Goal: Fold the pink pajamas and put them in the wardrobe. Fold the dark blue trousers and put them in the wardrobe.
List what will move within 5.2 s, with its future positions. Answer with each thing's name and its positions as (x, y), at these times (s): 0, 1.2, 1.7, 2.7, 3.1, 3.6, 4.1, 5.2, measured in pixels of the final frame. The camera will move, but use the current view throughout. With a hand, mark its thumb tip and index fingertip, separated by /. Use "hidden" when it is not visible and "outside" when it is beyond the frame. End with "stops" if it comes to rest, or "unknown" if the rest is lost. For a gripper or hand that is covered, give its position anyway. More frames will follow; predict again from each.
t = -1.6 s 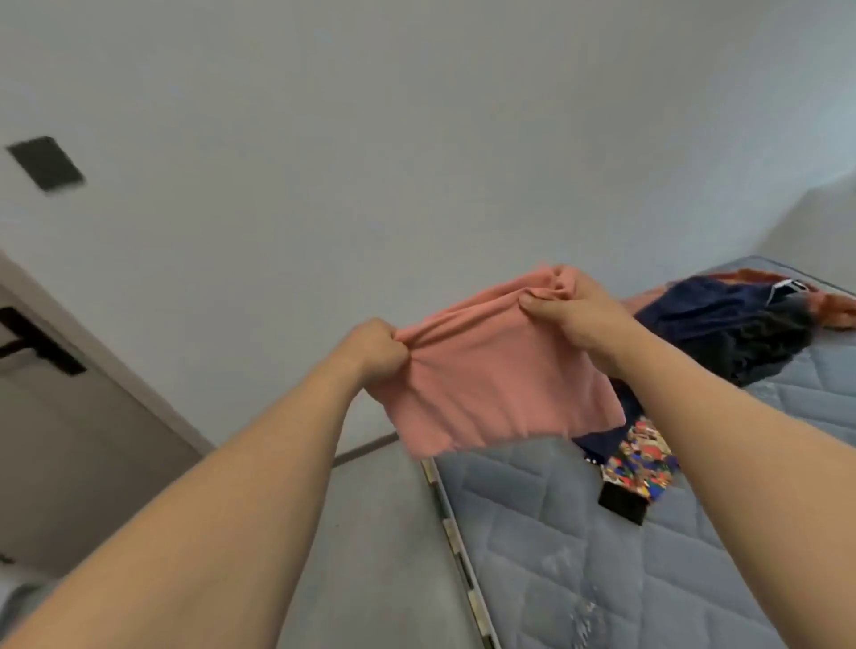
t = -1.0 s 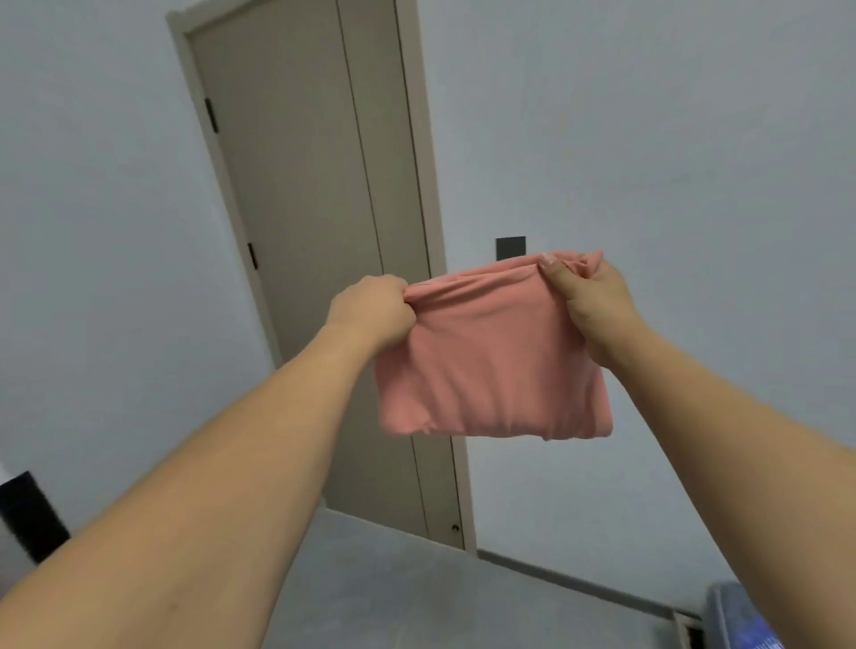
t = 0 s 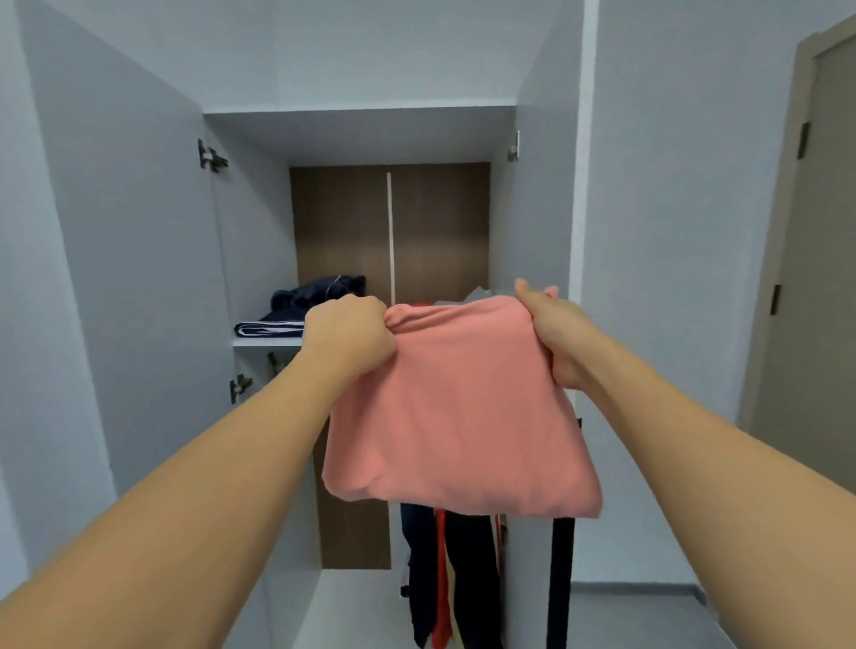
pink pajamas: (463, 408) (393, 313) (398, 332) (394, 331) (396, 331) (394, 329) (388, 319) hidden
left hand: (369, 326)/(371, 334) (353, 275)/(349, 266) (392, 299)/(387, 313) (390, 310)/(387, 315) (388, 311)/(384, 317) (378, 309)/(372, 322) (368, 305)/(361, 299) outside
right hand: (511, 280)/(522, 297) (415, 274)/(427, 276) (407, 317)/(416, 318) (403, 312)/(409, 316) (406, 313)/(410, 319) (407, 311)/(408, 321) (408, 306)/(419, 297) outside

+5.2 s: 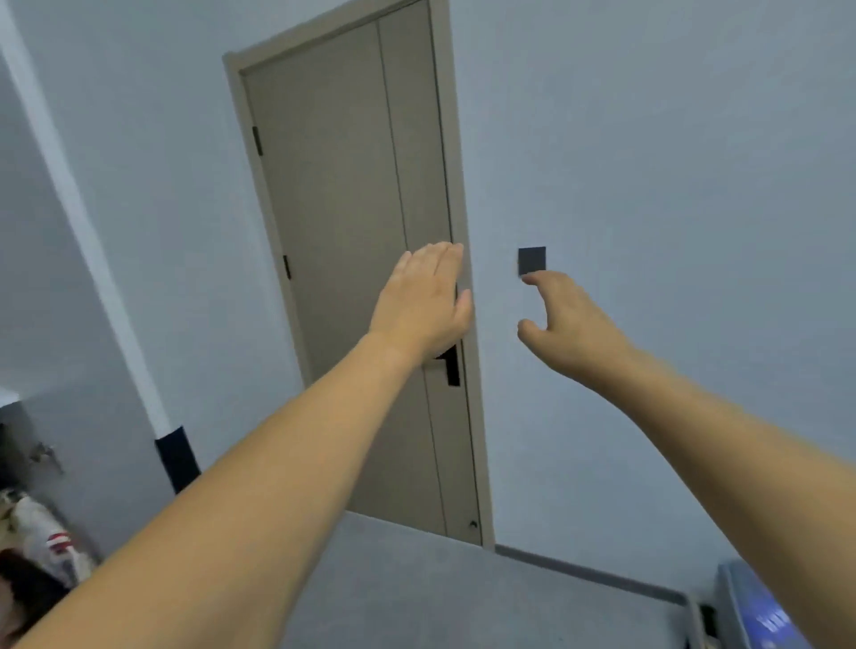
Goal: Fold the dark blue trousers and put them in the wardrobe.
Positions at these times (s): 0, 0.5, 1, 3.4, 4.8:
left hand: (463, 289)/(457, 241) (826, 384)/(819, 353) outside outside outside
right hand: (525, 319)/(527, 274) outside outside outside outside

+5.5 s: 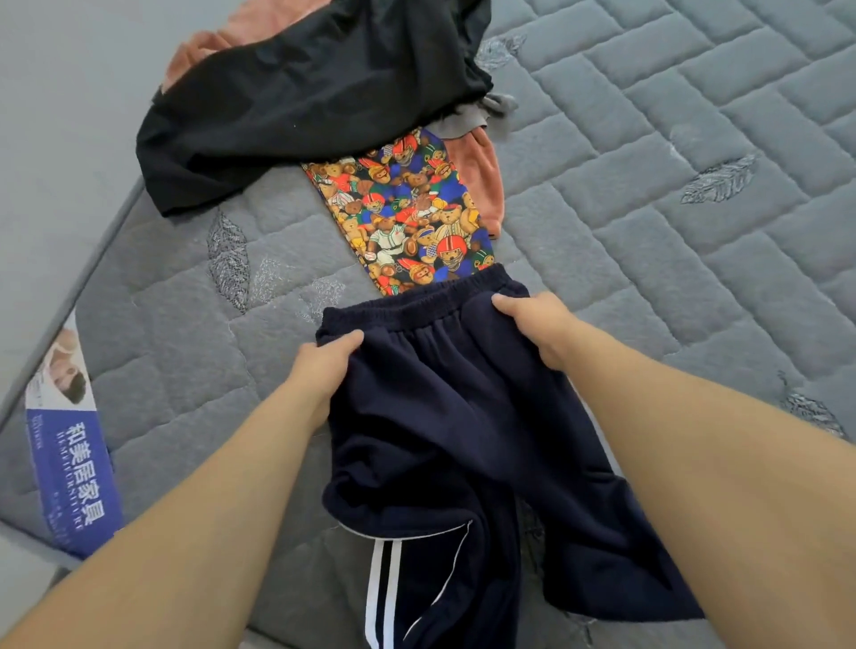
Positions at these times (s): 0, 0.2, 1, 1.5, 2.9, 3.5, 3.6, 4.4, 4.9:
dark blue trousers with white stripes: (475, 448) (496, 439) (682, 312) (687, 301) outside outside outside outside outside
left hand: (362, 334)/(344, 346) (382, 311)/(372, 324) (650, 301)/(631, 258) (638, 310)/(626, 261) outside outside outside outside outside
right hand: (488, 295)/(497, 307) (596, 290)/(585, 300) (724, 317)/(746, 283) (717, 313)/(735, 271) outside outside outside outside outside

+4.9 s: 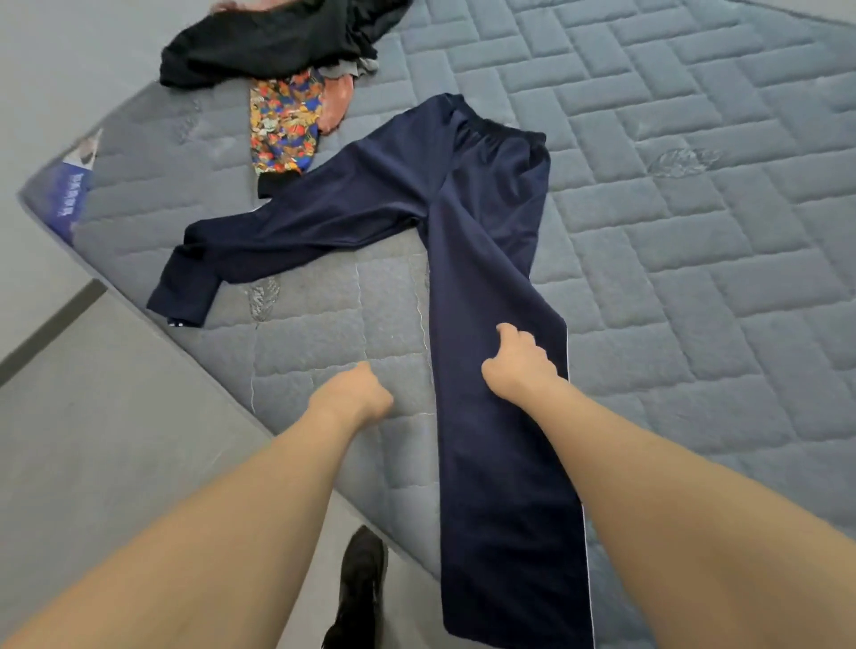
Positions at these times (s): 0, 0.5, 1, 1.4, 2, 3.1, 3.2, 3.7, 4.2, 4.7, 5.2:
dark blue trousers with white stripes: (448, 227) (391, 195) (338, 180) (376, 197) (391, 205) (441, 253) (461, 211) (485, 168) (485, 141) (467, 173) (442, 163)
left hand: (373, 389)/(367, 383) (220, 302)/(200, 284) (159, 364)/(168, 377) (251, 353)/(250, 344) (273, 287)/(262, 281) (415, 126)/(408, 131) (420, 69)/(417, 75) (451, 109)/(432, 93) (391, 170)/(361, 161) (393, 169)/(367, 161) (307, 277)/(304, 278)
right hand: (497, 363)/(501, 328) (288, 241)/(300, 251) (281, 286)/(284, 287) (329, 306)/(333, 300) (346, 298)/(353, 276) (535, 163)/(545, 163) (566, 101)/(577, 93) (543, 113)/(568, 100) (544, 113)/(570, 100) (465, 160)/(486, 140) (350, 305)/(357, 314)

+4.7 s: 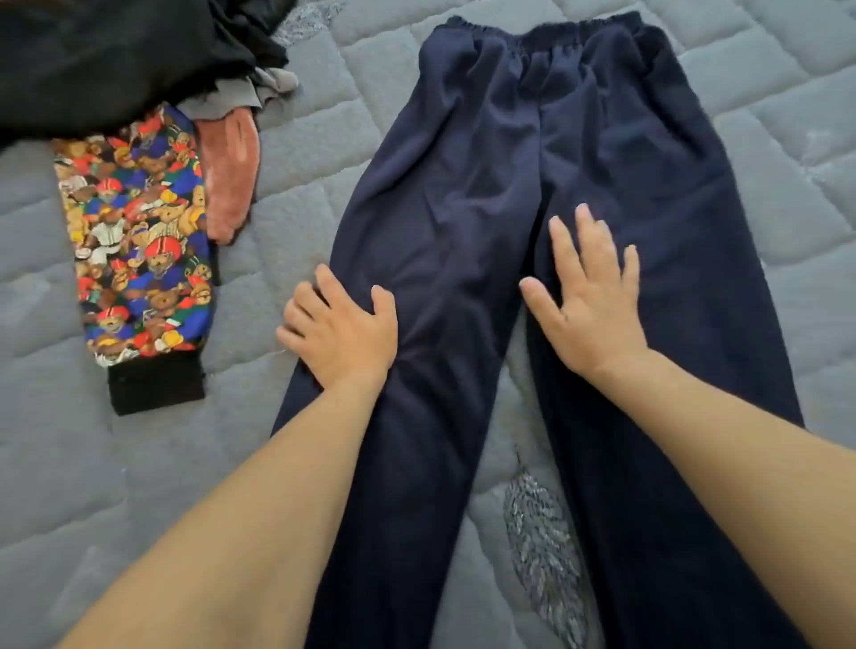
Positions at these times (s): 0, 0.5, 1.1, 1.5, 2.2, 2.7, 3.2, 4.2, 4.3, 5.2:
dark blue trousers with white stripes: (515, 274) (534, 341) (736, 553) (790, 560) (738, 549) (689, 496) (618, 355) (636, 311) (632, 318) (648, 346)
left hand: (377, 294)/(322, 281) (264, 595)/(259, 592) outside outside outside (629, 572)/(613, 489) (596, 437)/(578, 365) (700, 93)/(696, 86) (631, 180)/(618, 149) (614, 330)/(588, 266)
right hand: (530, 279)/(558, 223) outside outside outside outside (763, 622)/(804, 525) (669, 319)/(673, 261) (687, 307)/(679, 263) (686, 307)/(682, 260) (760, 320)/(753, 330)

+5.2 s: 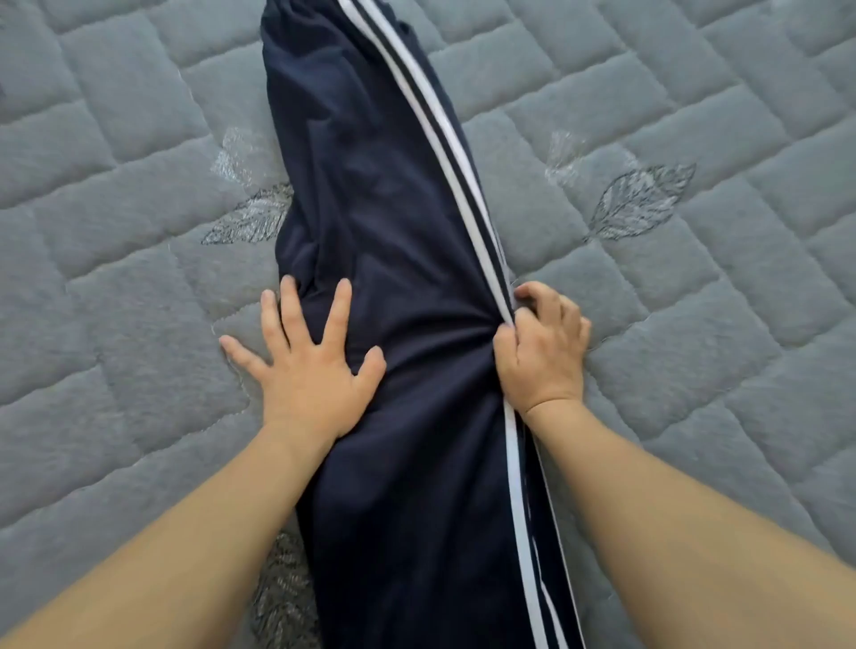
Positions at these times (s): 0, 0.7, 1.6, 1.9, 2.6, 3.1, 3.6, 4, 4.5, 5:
dark blue trousers with white stripes: (408, 361) (419, 424) (429, 526) outside outside (378, 445) (383, 405) (380, 412) (380, 470) (401, 503)
left hand: (373, 348)/(341, 284) (369, 344)/(336, 284) outside outside outside (305, 355)/(287, 351) (335, 391)/(281, 370) (336, 401)/(283, 360) (333, 640)/(308, 620) outside/(357, 643)
right hand: (506, 326)/(510, 333) (491, 527)/(531, 555) outside outside outside (446, 318)/(511, 273) (428, 422)/(481, 379) (466, 537)/(495, 544) (474, 641)/(485, 599) (542, 648)/(552, 617)

